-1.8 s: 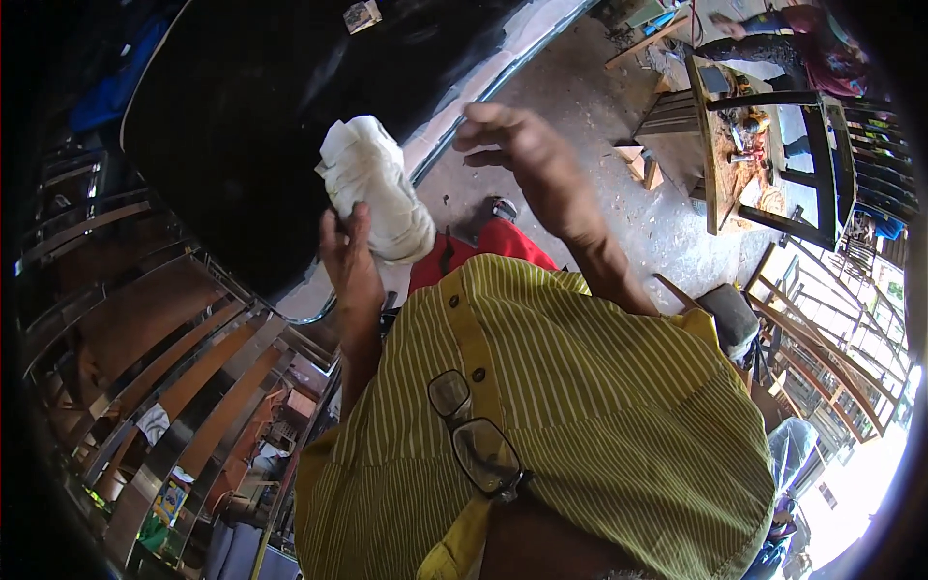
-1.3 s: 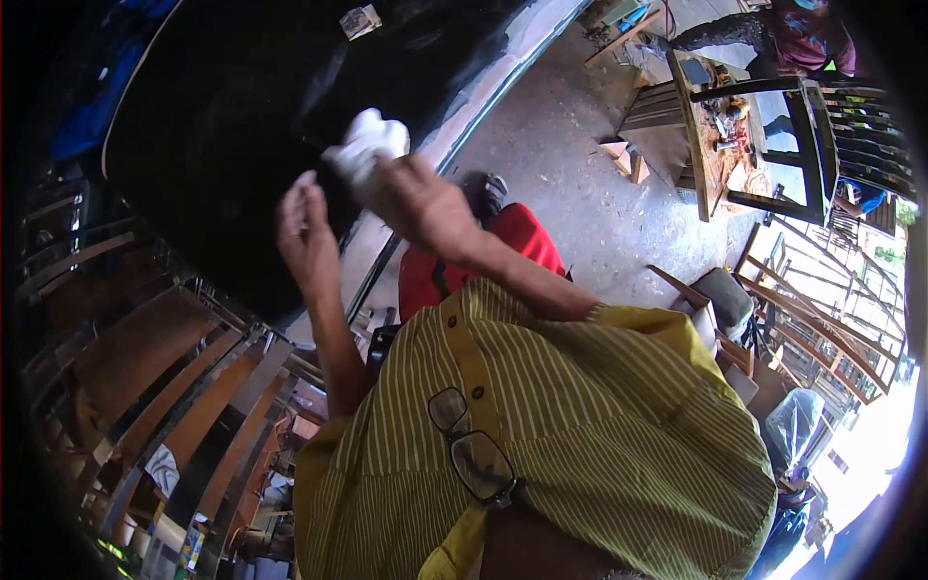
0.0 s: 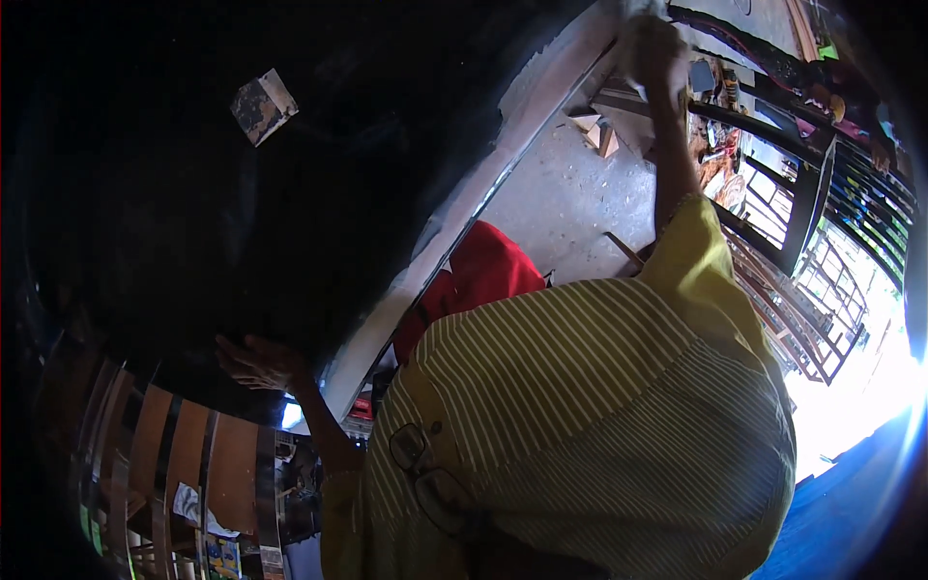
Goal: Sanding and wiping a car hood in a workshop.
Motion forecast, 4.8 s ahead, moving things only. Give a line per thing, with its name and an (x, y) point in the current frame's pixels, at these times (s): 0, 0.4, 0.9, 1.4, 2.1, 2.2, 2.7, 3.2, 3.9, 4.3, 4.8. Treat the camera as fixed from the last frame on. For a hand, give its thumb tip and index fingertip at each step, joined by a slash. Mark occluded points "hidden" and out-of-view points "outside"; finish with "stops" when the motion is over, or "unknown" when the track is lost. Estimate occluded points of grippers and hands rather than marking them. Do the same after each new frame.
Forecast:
white cloth rag: (638, 41) (482, 58) (635, 78) outside (558, 247) (556, 281) (546, 251) hidden hidden hidden hidden
left hand: (248, 338)/(218, 338) (249, 341)/(217, 339) (249, 342)/(217, 341) (245, 346)/(214, 347) (247, 334)/(215, 333) (285, 308)/(251, 296) (451, 250)/(454, 208) (362, 376)/(342, 359) (342, 420)/(313, 415) (365, 391)/(340, 374) (437, 283)/(437, 260)
right hand: (639, 37)/(649, 26) (494, 94)/(510, 50) (618, 81)/(636, 77) outside (558, 238)/(561, 238) (559, 269)/(561, 269) (549, 250)/(546, 247) unknown

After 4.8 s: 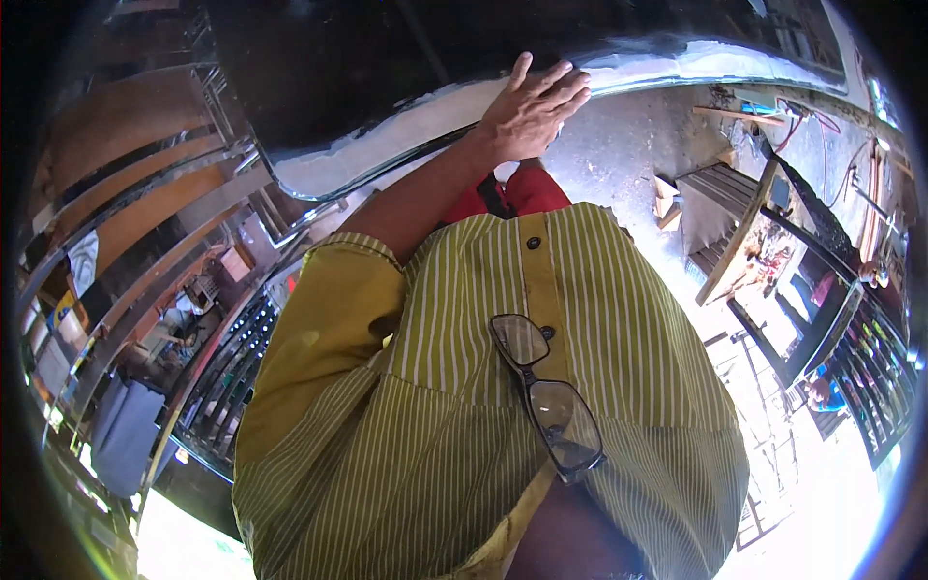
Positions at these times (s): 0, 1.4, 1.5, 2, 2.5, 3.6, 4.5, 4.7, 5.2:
white cloth rag: hidden hidden (624, 256) (643, 270) (626, 261) (633, 257) (665, 250) (710, 224) (771, 152)
left hand: (557, 127)/(584, 97) (669, 84)/(703, 73) (676, 83)/(710, 72) (729, 76)/(759, 70) (704, 86)/(732, 67) (689, 80)/(714, 62) (689, 73)/(728, 58) (681, 72)/(720, 56) (706, 65)/(709, 61)

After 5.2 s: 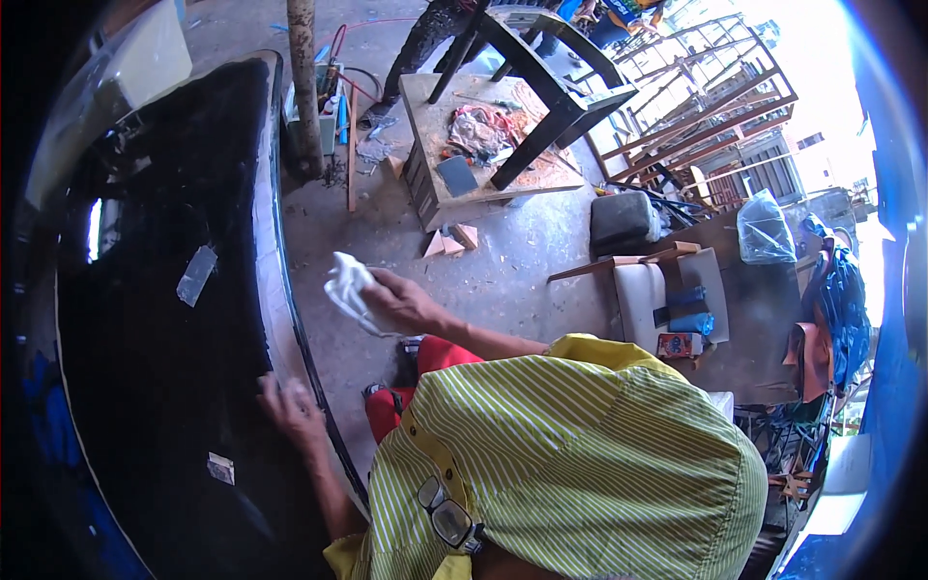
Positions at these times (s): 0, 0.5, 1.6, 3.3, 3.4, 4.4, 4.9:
white cloth rag: (357, 293) (284, 385) (348, 176) (377, 245) (382, 260) (377, 271) (287, 317)
grey rectangular sandpaper piece: (196, 275) (196, 273) (176, 296) (176, 296) (176, 295) (207, 317) (204, 318)
left hand: (299, 386)/(294, 377) (218, 302)/(203, 278) (200, 291)/(187, 278) (197, 293)/(180, 286) (196, 292)/(179, 284) (216, 318)/(191, 317) (204, 324)/(189, 327)
right hand: (369, 288)/(362, 276) (280, 405)/(263, 388) (342, 163)/(348, 166) (378, 231)/(376, 221) (384, 253)/(380, 242) (390, 228)/(359, 245) (289, 344)/(274, 315)

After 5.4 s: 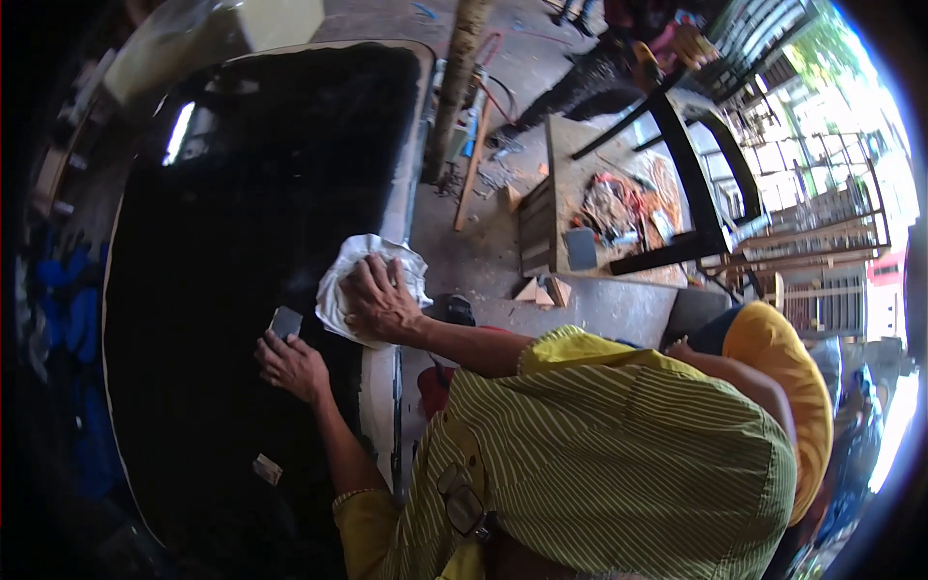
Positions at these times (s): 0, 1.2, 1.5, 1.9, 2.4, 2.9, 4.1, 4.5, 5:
white cloth rag: (371, 289) (347, 193) (366, 97) (447, 59) (453, 126) (424, 79) (397, 186) (470, 105) (519, 284)
grey rectangular sandpaper piece: (283, 329) (286, 340) (287, 342) (286, 340) (285, 339) (285, 338) (277, 371) stops
right hand: (354, 323)/(348, 283) (319, 217)/(331, 175) (338, 110)/(351, 80) (433, 59)/(443, 51) (450, 139)/(452, 130) (410, 79)/(419, 64) (395, 210)/(379, 174) (453, 114)/(457, 109) (503, 271)/(509, 261)

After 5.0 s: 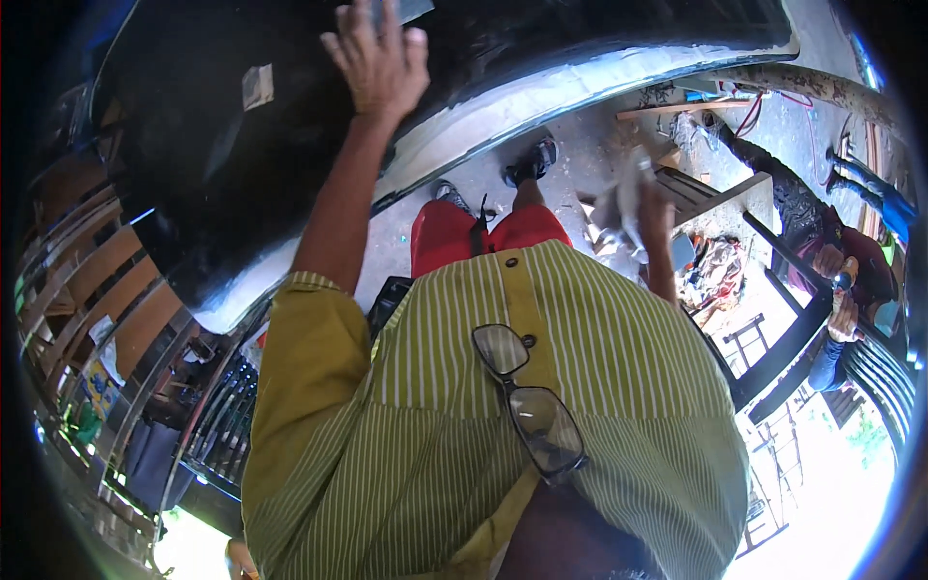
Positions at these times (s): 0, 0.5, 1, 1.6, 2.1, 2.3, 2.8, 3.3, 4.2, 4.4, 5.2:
white cloth rag: (626, 210) (687, 22) (695, 35) stops
left hand: (421, 34)/outside (402, 224)/(390, 183) (303, 283)/(268, 271) (305, 283)/(265, 274) (309, 274)/(265, 266) (307, 286)/(268, 269) (247, 312)/(215, 302) (252, 315)/(221, 311) (259, 311)/(219, 314) (261, 311)/(220, 313) (234, 309)/(219, 310)
right hand: (636, 190)/(645, 191) (674, 13)/(715, 3) (459, 165)/(471, 115) (572, 91)/(609, 61) (382, 240)/(343, 218) (352, 254)/(312, 241) (291, 285)/(253, 283) (292, 277)/(257, 278) (552, 129)/(546, 82) (626, 109)/(624, 63) (398, 221)/(390, 177)

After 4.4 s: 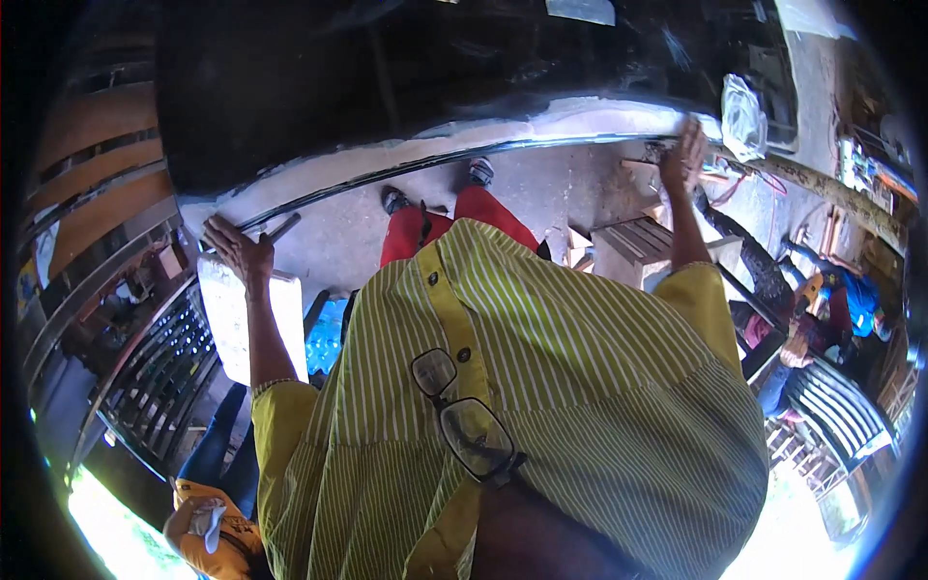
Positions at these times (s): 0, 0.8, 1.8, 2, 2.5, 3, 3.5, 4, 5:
left hand: (260, 231)/(213, 215) (238, 213)/(211, 212) (213, 210)/(194, 209) (199, 208)/(183, 205) (242, 208)/(215, 203) (332, 201)/(289, 181) (444, 189)/(411, 144) (445, 186)/(456, 138) (540, 174)/(532, 125)
right hand: (675, 154)/(692, 122) (494, 171)/(512, 127) (475, 175)/(509, 119) unknown

